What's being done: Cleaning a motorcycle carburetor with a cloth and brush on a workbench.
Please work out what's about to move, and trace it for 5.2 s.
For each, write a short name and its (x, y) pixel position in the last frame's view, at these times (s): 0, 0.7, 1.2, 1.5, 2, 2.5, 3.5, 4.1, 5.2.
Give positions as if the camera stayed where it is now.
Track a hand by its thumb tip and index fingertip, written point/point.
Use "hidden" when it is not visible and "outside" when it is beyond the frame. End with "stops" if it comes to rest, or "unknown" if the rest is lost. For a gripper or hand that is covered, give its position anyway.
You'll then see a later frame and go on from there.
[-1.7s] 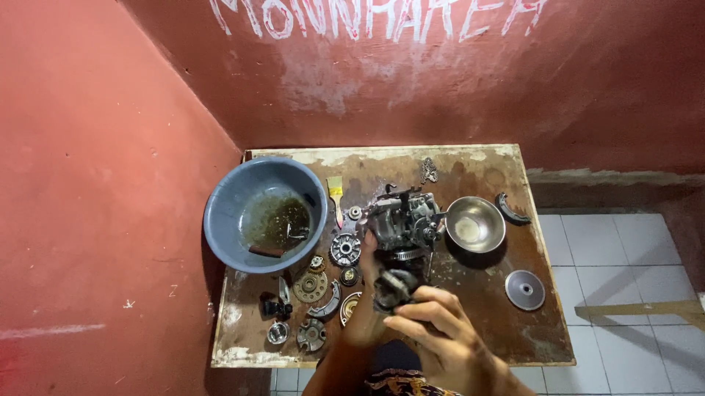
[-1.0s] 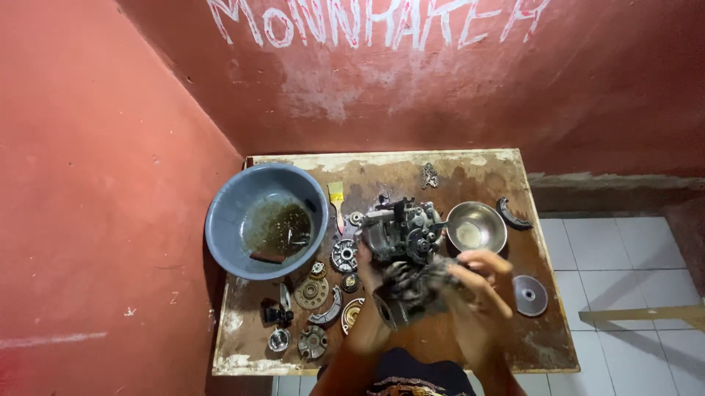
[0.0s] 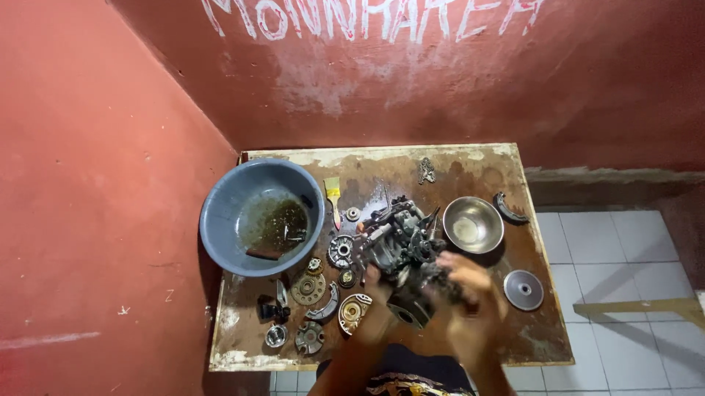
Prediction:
metal carburetor: (397, 249) (398, 246) (398, 247) (401, 251) (392, 237) (395, 244) (400, 263) (407, 275) (391, 264)
dirty grey cloth: (443, 286) (437, 276) (427, 293) (424, 293) (414, 294) (420, 295) (444, 248) (455, 250) (442, 266)
left hand: (366, 262)/(391, 232) (372, 259)/(392, 232) (359, 253)/(385, 229) (365, 250)/(386, 231) (354, 245)/(378, 227) (356, 246)/(385, 226) (364, 262)/(389, 237) (379, 278)/(415, 253) (369, 278)/(385, 239)
right hand: (418, 294)/(437, 269) (433, 285)/(441, 274) (434, 310)/(443, 299) (426, 319)/(431, 310) (417, 310)/(425, 300) (408, 321)/(416, 296) (447, 255)/(450, 252) (457, 249)/(462, 246) (442, 278)/(450, 272)

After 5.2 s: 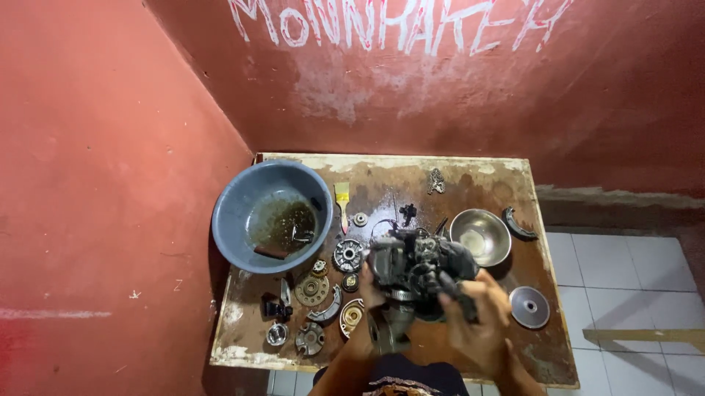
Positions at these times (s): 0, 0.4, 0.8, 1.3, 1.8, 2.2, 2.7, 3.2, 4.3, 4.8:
metal carburetor: (399, 272) (406, 277) (410, 275) (409, 281) (405, 282) (402, 284) (406, 283) (412, 281) (405, 281) (405, 284)
dirty grey cloth: (449, 275) (454, 262) (454, 256) (432, 267) (541, 245) (413, 265) (426, 277) (453, 272) stops
left hand: (376, 283)/(395, 247) (369, 241)/(389, 225) (384, 270)/(411, 263) (396, 279)/(414, 273) (393, 274)/(422, 275) (403, 299)/(403, 267) (402, 279)/(406, 261) (407, 275)/(422, 274) (382, 280)/(393, 242) (388, 285)/(391, 245)
right hand: (448, 286)/(457, 281) (456, 258)/(458, 252) (444, 266)/(451, 262) (417, 303)/(418, 297) (582, 239)/(575, 237) (402, 294)/(406, 266) (433, 276)/(444, 260) (451, 285)/(449, 276) (458, 254)/(451, 250) (445, 265)/(447, 256)

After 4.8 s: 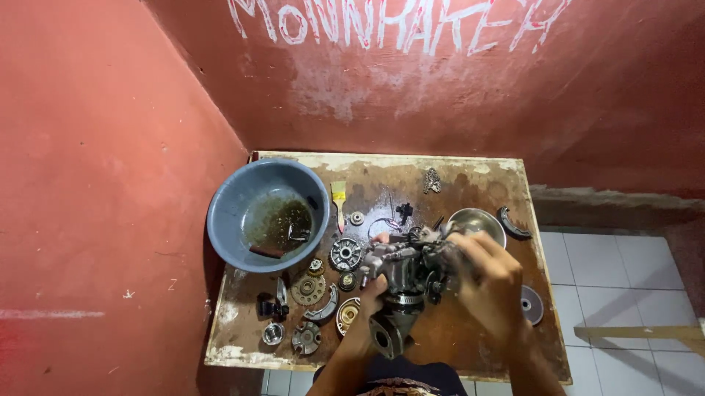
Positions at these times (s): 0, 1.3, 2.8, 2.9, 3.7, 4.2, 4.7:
dirty grey cloth: (447, 260) (420, 264) (414, 254) (420, 248) (418, 262) (421, 263) (442, 257)
left hand: (385, 278)/(388, 239) (393, 262)/(413, 266) (384, 258)/(416, 263) (384, 258)/(416, 262) (388, 259)/(410, 246) (384, 261)/(415, 261) (381, 269)/(414, 269)
right hand: (442, 257)/(444, 248) (415, 296)/(414, 295) (421, 291)/(414, 280) (433, 261)/(434, 251) (417, 297)/(411, 300) (441, 266)/(438, 259) (444, 258)/(447, 254)

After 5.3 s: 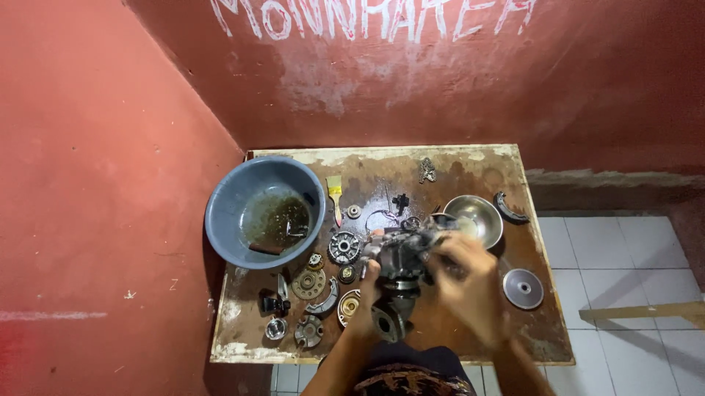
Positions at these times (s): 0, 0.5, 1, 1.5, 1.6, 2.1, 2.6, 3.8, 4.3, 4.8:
metal carburetor: (400, 271) (400, 271) (394, 270) (401, 269) (396, 274) (394, 271) (393, 274) (376, 257) (395, 268) (428, 262)
dirty grey cloth: (430, 244) (420, 245) (412, 246) (424, 242) (413, 244) (407, 251) (418, 247) (424, 228) (418, 226) (469, 218)
left hand: (369, 260)/(405, 255) (367, 261)/(404, 258) (361, 257)/(395, 238) (371, 262)/(410, 262) (369, 258)/(407, 259) (363, 256)/(396, 245) (357, 259)/(384, 235) (332, 252)/(370, 236) (379, 271)/(401, 258) (432, 303)/(422, 251)
right hand: (436, 251)/(435, 245) (425, 262)/(426, 254) (416, 269)/(423, 261) (444, 242)/(446, 220) (420, 264)/(420, 247) (447, 259)/(427, 241) (454, 267)/(426, 250) (433, 248)/(433, 229) (429, 241)/(422, 225) (416, 284)/(457, 241)

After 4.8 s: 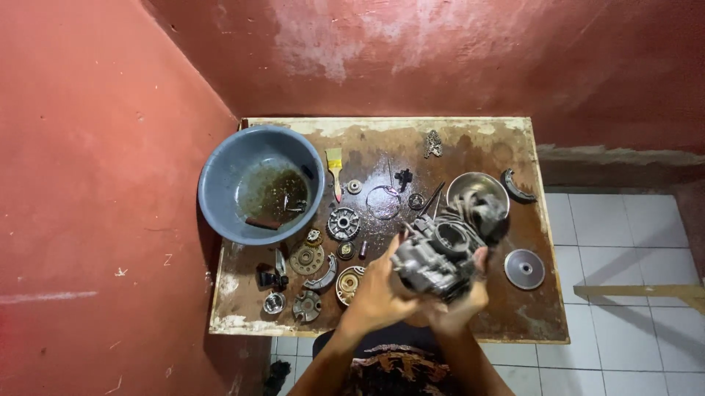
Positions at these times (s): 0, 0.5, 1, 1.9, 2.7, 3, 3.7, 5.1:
metal carburetor: (434, 259) (387, 259) (390, 273) (377, 276) (379, 267) (376, 267) (389, 264) (392, 266)
dirty grey cloth: (483, 215) (444, 253) (439, 274) (408, 262) (416, 256) (409, 254) (426, 241) (458, 241)
left hand: (435, 302)/(427, 243) (365, 254)/(395, 250) (357, 247)/(400, 248) (355, 260)/(392, 270) (358, 255)/(392, 261) (352, 252)/(387, 254) (364, 256)/(398, 267) (369, 255)/(403, 267)
right hand: (420, 284)/(467, 237) (446, 278)/(470, 263) (439, 287)/(447, 276) (418, 271)/(418, 274) (434, 266)/(432, 270) (423, 263)/(425, 260) (443, 250)/(438, 240) (457, 236)/(453, 233)

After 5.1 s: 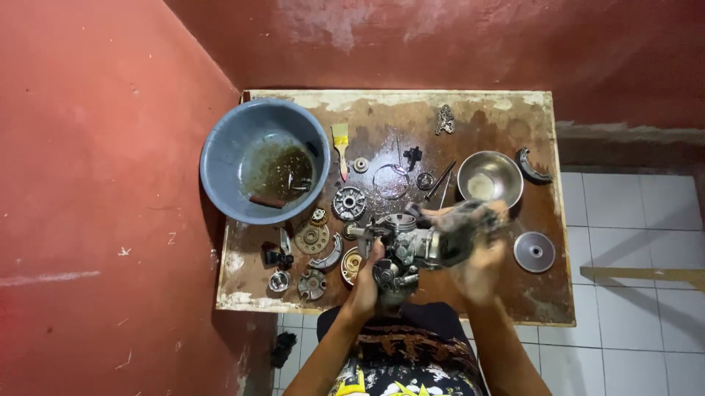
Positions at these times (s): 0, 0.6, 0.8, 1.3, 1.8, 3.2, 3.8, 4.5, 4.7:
metal carburetor: (398, 253) (389, 255) (397, 261) (397, 256) (388, 257) (405, 272) (410, 262) (388, 258) (393, 258)
dirty grey cloth: (467, 229) (438, 239) (438, 250) (456, 242) (436, 254) (439, 278) (451, 271) (424, 258) (428, 268)
left hand: (374, 241)/(409, 254) (365, 239)/(402, 248) (375, 247)/(410, 256) (372, 244)/(408, 251) (380, 263)/(376, 242) (417, 294)/(399, 245) (419, 286)/(398, 236) (403, 275)/(373, 227) (403, 272)/(377, 228)
right hand: (466, 224)/(462, 220) (444, 252)/(447, 225) (455, 255)/(465, 235) (451, 252)/(469, 243) (438, 264)/(443, 252) (452, 288)/(435, 276) (457, 274)/(448, 265) (434, 270)/(421, 246) (436, 273)/(423, 263)

